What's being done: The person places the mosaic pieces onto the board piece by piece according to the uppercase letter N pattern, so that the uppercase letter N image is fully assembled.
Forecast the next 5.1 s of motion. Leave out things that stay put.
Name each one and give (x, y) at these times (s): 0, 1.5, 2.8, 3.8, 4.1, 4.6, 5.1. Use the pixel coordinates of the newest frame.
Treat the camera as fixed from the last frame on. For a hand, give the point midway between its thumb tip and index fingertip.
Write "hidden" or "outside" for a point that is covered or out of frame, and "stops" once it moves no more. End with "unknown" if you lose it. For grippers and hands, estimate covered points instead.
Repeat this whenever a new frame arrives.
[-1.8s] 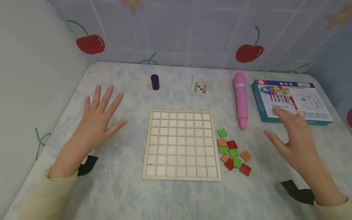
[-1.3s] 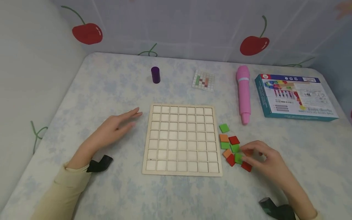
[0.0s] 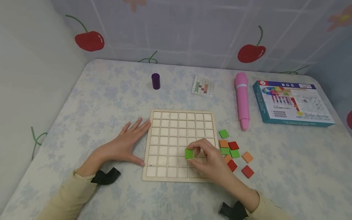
green square tile: (189, 154) (163, 160) stops
green square tile: (225, 151) (225, 151) (224, 150) (166, 146) (165, 149) stops
right hand: (189, 156) (179, 156) (225, 150) (167, 147) (165, 149) stops

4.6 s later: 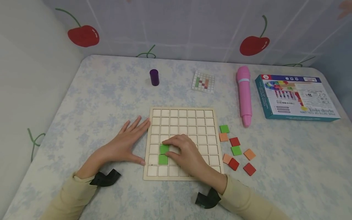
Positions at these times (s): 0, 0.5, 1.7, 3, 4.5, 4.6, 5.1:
green square tile: (224, 129) (224, 129) (225, 129) (227, 146) (165, 134) (164, 136) (164, 139)
right hand: (165, 149) (164, 150) (226, 129) (228, 138) (170, 132) (168, 133) (166, 137)

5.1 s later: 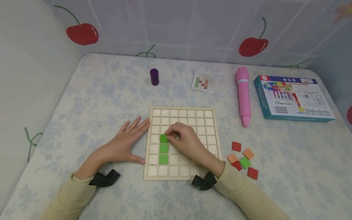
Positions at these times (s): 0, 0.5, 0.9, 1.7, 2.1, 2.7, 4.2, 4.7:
green square tile: (245, 163) (245, 163) (245, 163) (246, 159) (248, 160) (229, 138) (165, 129) (164, 129)
right hand: (166, 137) (168, 136) (226, 138) (247, 161) (250, 162) (232, 138) (168, 126) (166, 128)

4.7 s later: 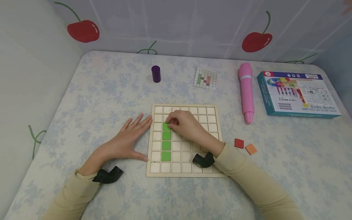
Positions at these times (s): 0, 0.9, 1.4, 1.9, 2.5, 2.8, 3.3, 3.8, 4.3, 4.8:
orange square tile: (251, 149) (251, 149) (250, 149) (254, 150) (216, 136) (200, 139) (196, 146) stops
right hand: (168, 125) (248, 141) (253, 148) (255, 151) (219, 135) (204, 138) (199, 145) (200, 144) (240, 136) (241, 144)

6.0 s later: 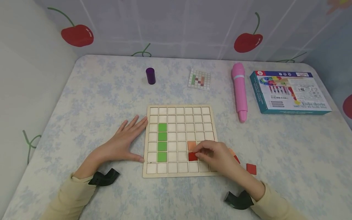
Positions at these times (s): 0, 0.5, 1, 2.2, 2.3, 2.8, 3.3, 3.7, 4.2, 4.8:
red square tile: (237, 159) (237, 159) (237, 159) (238, 151) (232, 144) (188, 138) (182, 143) (182, 146) stops
right hand: (196, 155) (196, 155) (233, 152) (238, 151) (234, 144) (192, 136) (185, 141) (185, 144) (218, 144) (232, 151)

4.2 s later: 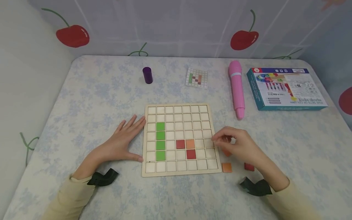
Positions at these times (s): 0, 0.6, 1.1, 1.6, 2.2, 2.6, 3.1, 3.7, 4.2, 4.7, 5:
orange square tile: (227, 152) (228, 151) (230, 152) (215, 137) (190, 134) stops
orange square tile: (227, 167) (227, 167) (227, 167) (227, 167) (227, 167) (227, 167) (227, 167) (227, 167) (228, 157) (215, 124) (193, 120)
right hand: (215, 142) (230, 148) (231, 152) (218, 134) (193, 133) (192, 133) (218, 125) (226, 168) (228, 159) (219, 124) (198, 117)

